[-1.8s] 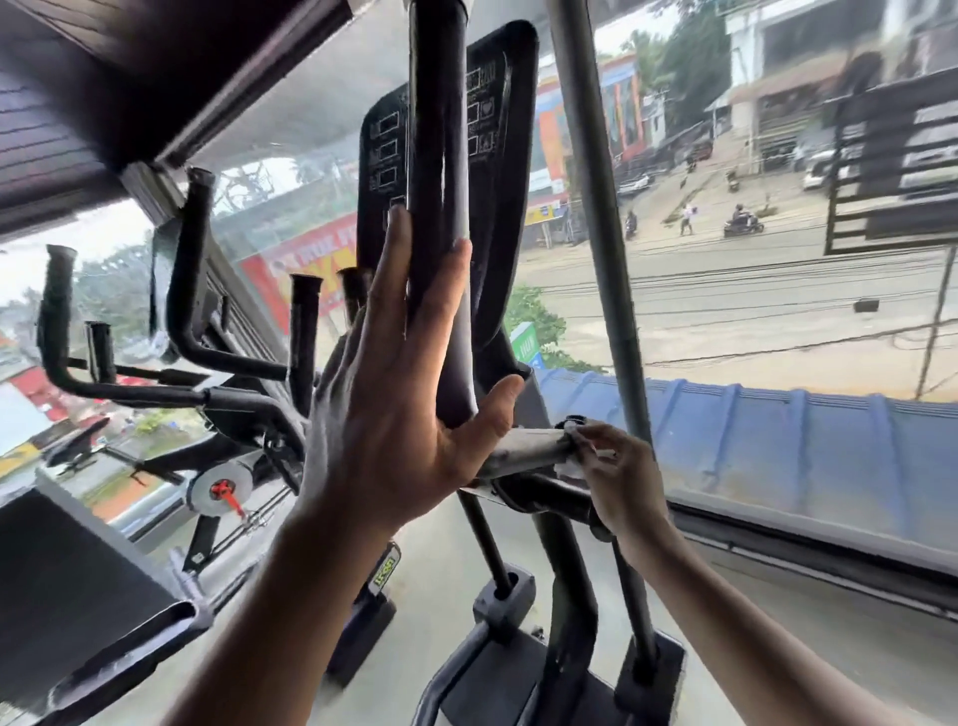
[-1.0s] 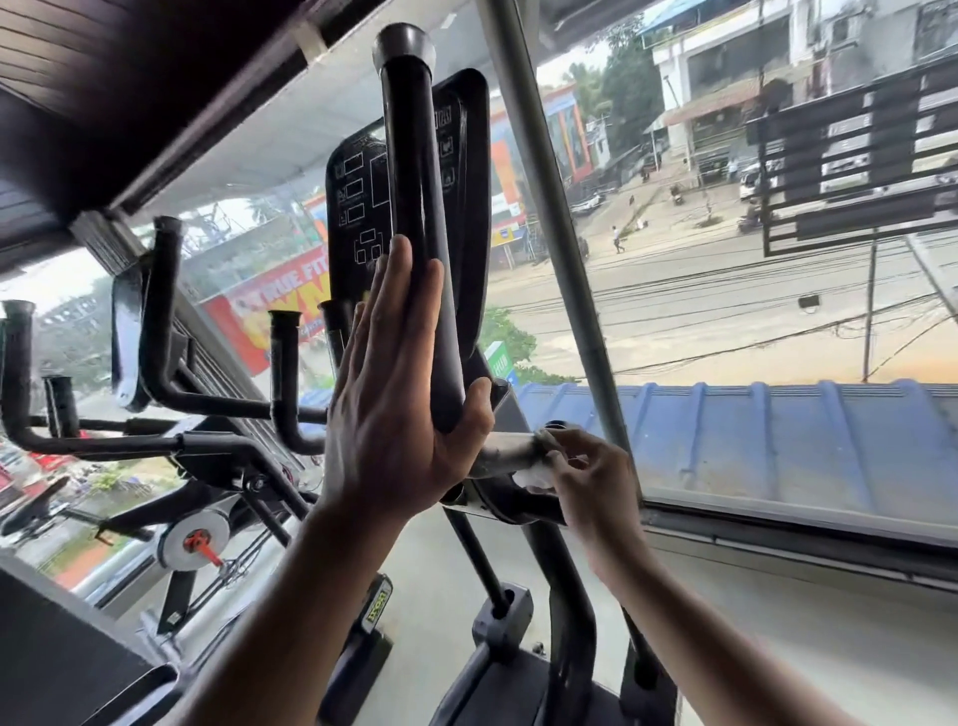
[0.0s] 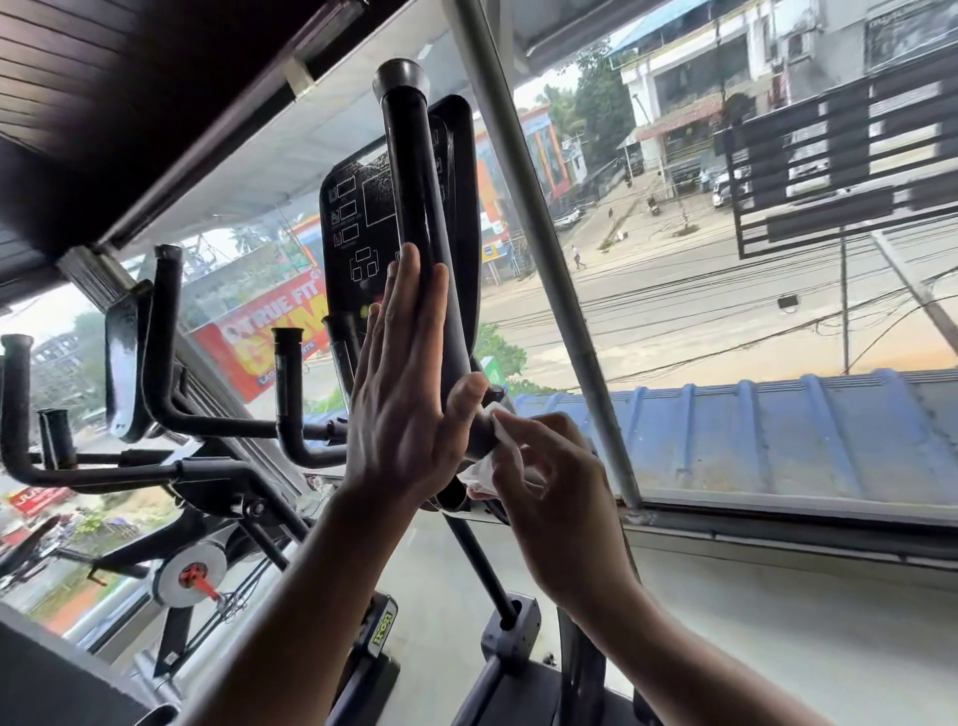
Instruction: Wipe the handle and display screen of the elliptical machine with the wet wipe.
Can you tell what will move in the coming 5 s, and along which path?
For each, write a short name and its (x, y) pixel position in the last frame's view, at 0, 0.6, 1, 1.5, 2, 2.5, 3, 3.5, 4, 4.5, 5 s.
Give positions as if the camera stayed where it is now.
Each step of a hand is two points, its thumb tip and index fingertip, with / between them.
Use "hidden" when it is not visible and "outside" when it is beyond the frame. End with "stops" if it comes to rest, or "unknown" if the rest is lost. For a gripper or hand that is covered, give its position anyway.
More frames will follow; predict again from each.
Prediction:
white wet wipe: (482, 470) (561, 456) (537, 405) (560, 461) (512, 461) (542, 460) (518, 464) (565, 454) (533, 438) (581, 461) hidden
left hand: (474, 350)/(429, 273) (461, 344)/(429, 274) (457, 343)/(427, 278) (461, 345)/(425, 277) (473, 352)/(434, 269) (466, 349)/(436, 268) (468, 348)/(437, 271) (394, 417)/(365, 348) (388, 395)/(337, 349) (385, 395)/(332, 351) (377, 385)/(324, 345)
right hand: (498, 447)/(482, 412) (567, 449)/(550, 426) (530, 401)/(525, 401) (560, 444)/(558, 453) (495, 472)/(501, 439) (536, 474)/(543, 454) (505, 461)/(517, 445) (562, 442)/(564, 431) (537, 416)/(524, 423) (581, 459)/(574, 476) (469, 473)/(466, 471)

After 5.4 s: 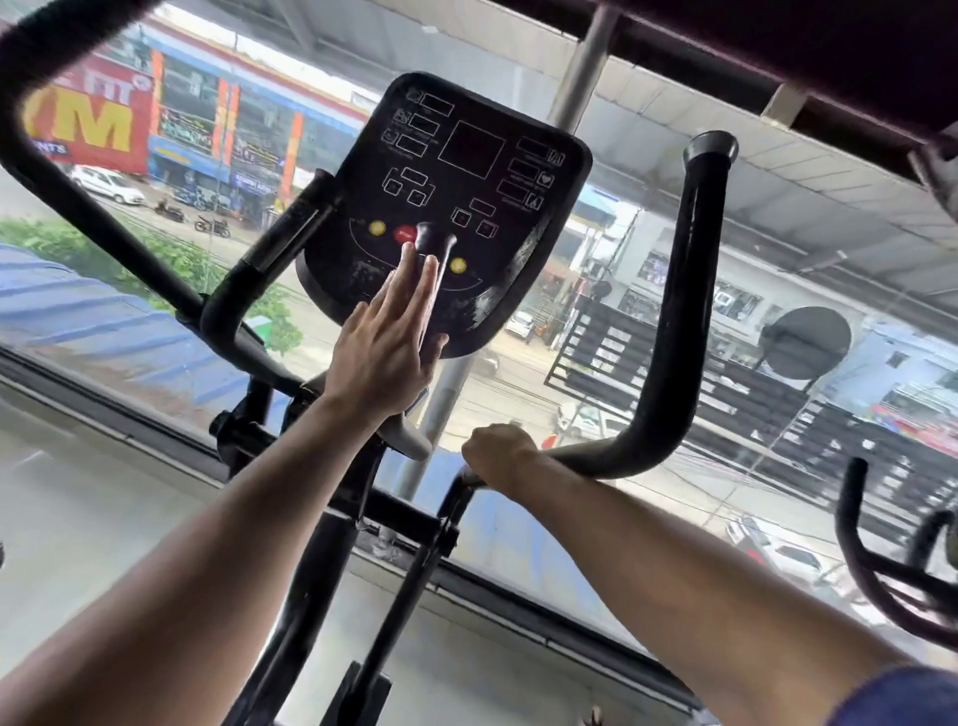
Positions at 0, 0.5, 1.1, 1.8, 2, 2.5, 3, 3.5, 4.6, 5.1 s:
white wet wipe: hidden hidden hidden (693, 277) (683, 220) (661, 378) (690, 197) (725, 218) (659, 459) (587, 521)
left hand: (442, 334)/(424, 258) (439, 338)/(419, 259) (441, 342)/(424, 260) (457, 350)/(427, 262) (463, 342)/(434, 251) (460, 341)/(439, 252) (454, 343)/(435, 256) (452, 341)/(434, 256) (451, 345)/(433, 257) (455, 363)/(435, 268)
right hand: (486, 460)/(479, 447) (547, 455)/(562, 453) (530, 466)/(541, 461) (736, 279)/(714, 270) (712, 220)/(687, 238) (681, 407)/(657, 404) (714, 194)/(695, 199) (731, 199)/(736, 189) (655, 475)/(660, 480) (587, 538)/(583, 534)

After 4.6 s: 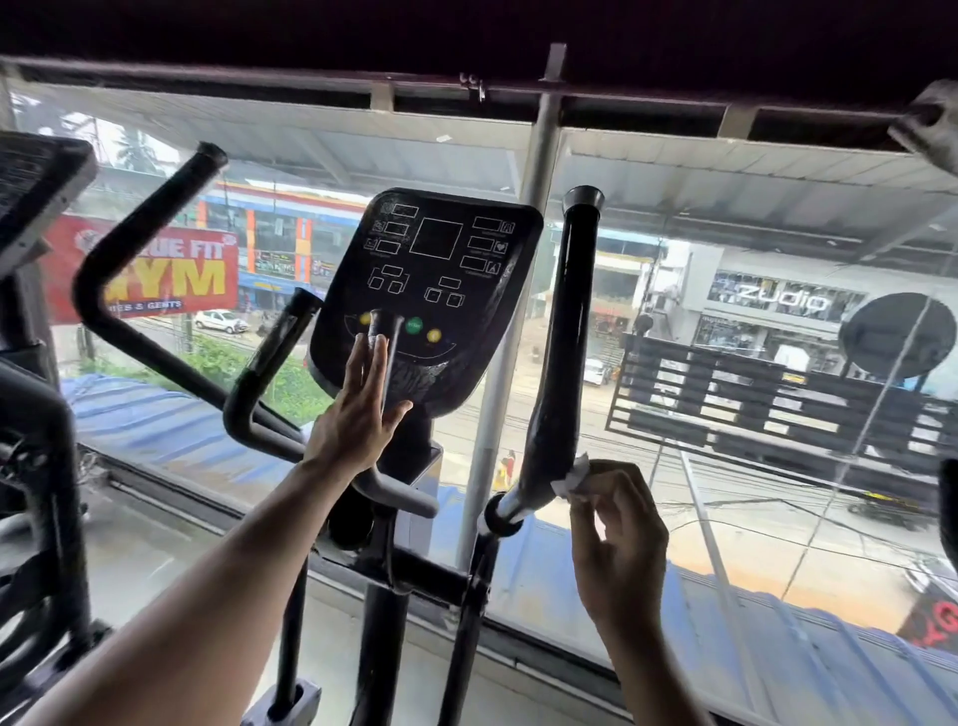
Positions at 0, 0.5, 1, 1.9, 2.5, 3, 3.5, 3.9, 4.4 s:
white wet wipe: (570, 479) (519, 547) (437, 554) (383, 514) (424, 506) (443, 492) (433, 496) (427, 504) (374, 484)
left hand: (409, 405)/(378, 336) (413, 420)/(379, 345) (407, 425)/(374, 359) (310, 358)/(294, 300) (302, 355)/(292, 304) (295, 354)/(288, 307) stops
right hand: (575, 495)/(567, 498) (525, 565)/(511, 559) (449, 552)/(436, 549) (393, 511)/(383, 502) (425, 491)/(424, 497) (440, 491)/(436, 489) (430, 503)/(422, 497) (430, 508)/(423, 494) (387, 481)/(376, 462)

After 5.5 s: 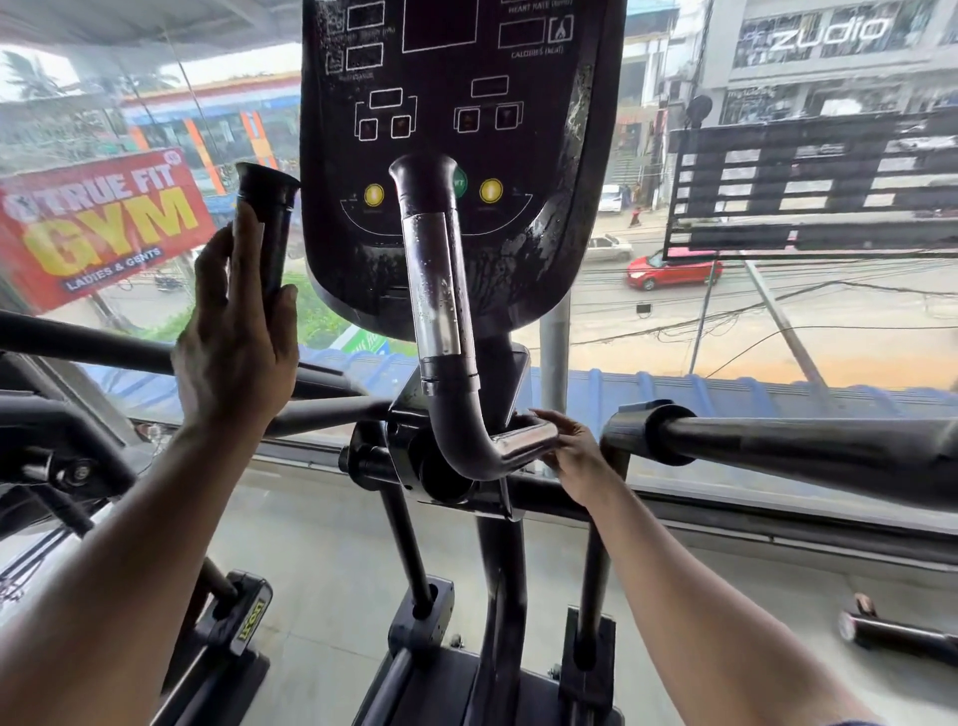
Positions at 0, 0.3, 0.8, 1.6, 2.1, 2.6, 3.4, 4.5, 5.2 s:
white wet wipe: (545, 434) (550, 443) (481, 480) (534, 405) (539, 417) (506, 417) (509, 436) (455, 451) (541, 462)
right hand: (537, 443)/(529, 418) (550, 439)/(542, 427) (490, 454)/(485, 426) (546, 401)/(534, 412) (557, 410)/(537, 427) (509, 433)/(489, 451) (511, 436)/(498, 442) (457, 482)/(444, 456) (530, 466)/(535, 459)

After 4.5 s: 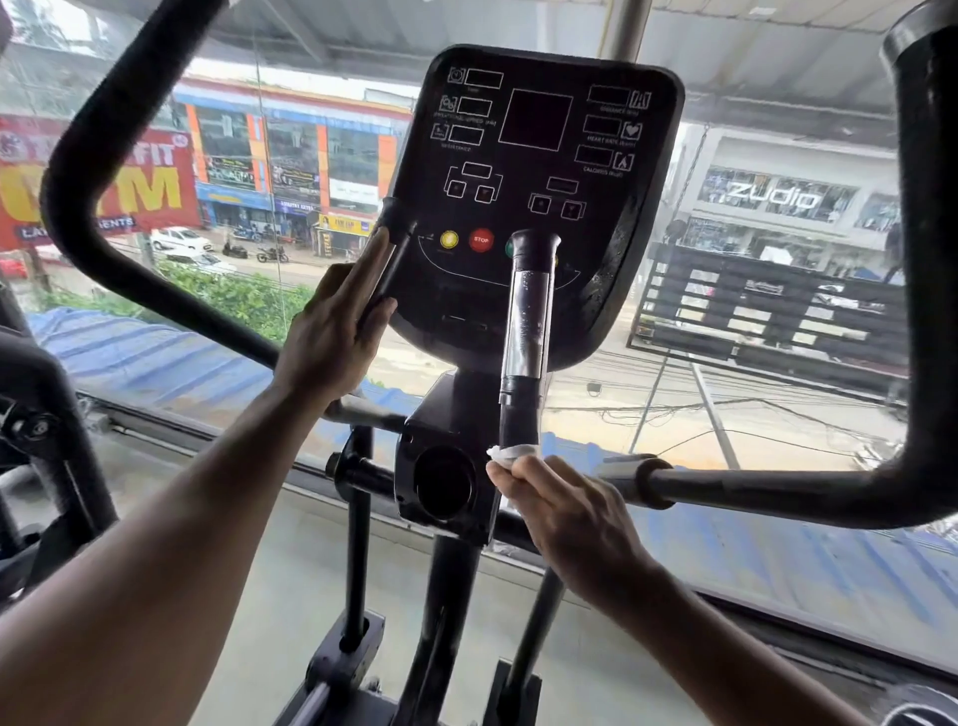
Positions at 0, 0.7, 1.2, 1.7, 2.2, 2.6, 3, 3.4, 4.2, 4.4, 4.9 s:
white wet wipe: (512, 454) (534, 492) (536, 496) (537, 488) (538, 469) (493, 421) (499, 457) (495, 457) (539, 460) (539, 463) (499, 462)
right hand: (513, 478)/(499, 457) (525, 494)/(529, 489) (534, 489)/(534, 479) (522, 486)/(530, 472) (553, 477)/(554, 467) (527, 413)/(514, 405) (501, 434)/(501, 450) (512, 439)/(511, 454) (547, 447)/(544, 460) (550, 454)/(551, 471) (532, 446)/(514, 452)

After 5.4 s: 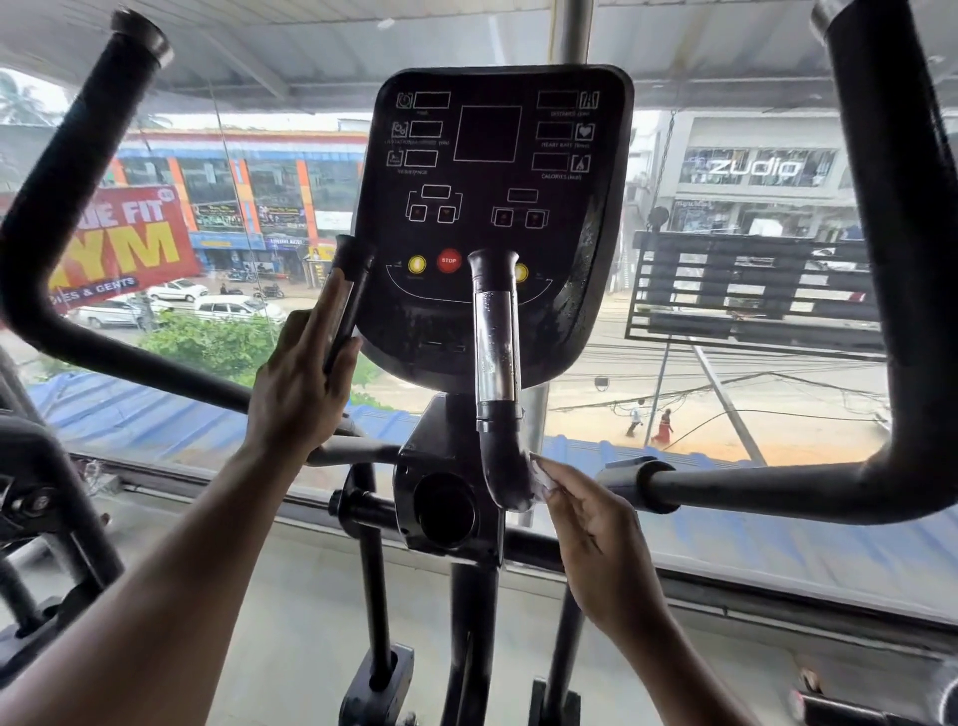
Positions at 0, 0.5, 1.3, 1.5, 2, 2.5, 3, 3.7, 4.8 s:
white wet wipe: (536, 477) (559, 390) (513, 303) (517, 270) (519, 387) (529, 274) (474, 285) (480, 292) (469, 386)
right hand: (548, 486)/(528, 455) (588, 400)/(570, 379) (528, 312)/(516, 296) (525, 290)/(517, 275) (532, 405)/(519, 398) (550, 277)/(538, 259) (484, 287)/(479, 301) (488, 292)/(480, 304) (483, 389)/(481, 402)

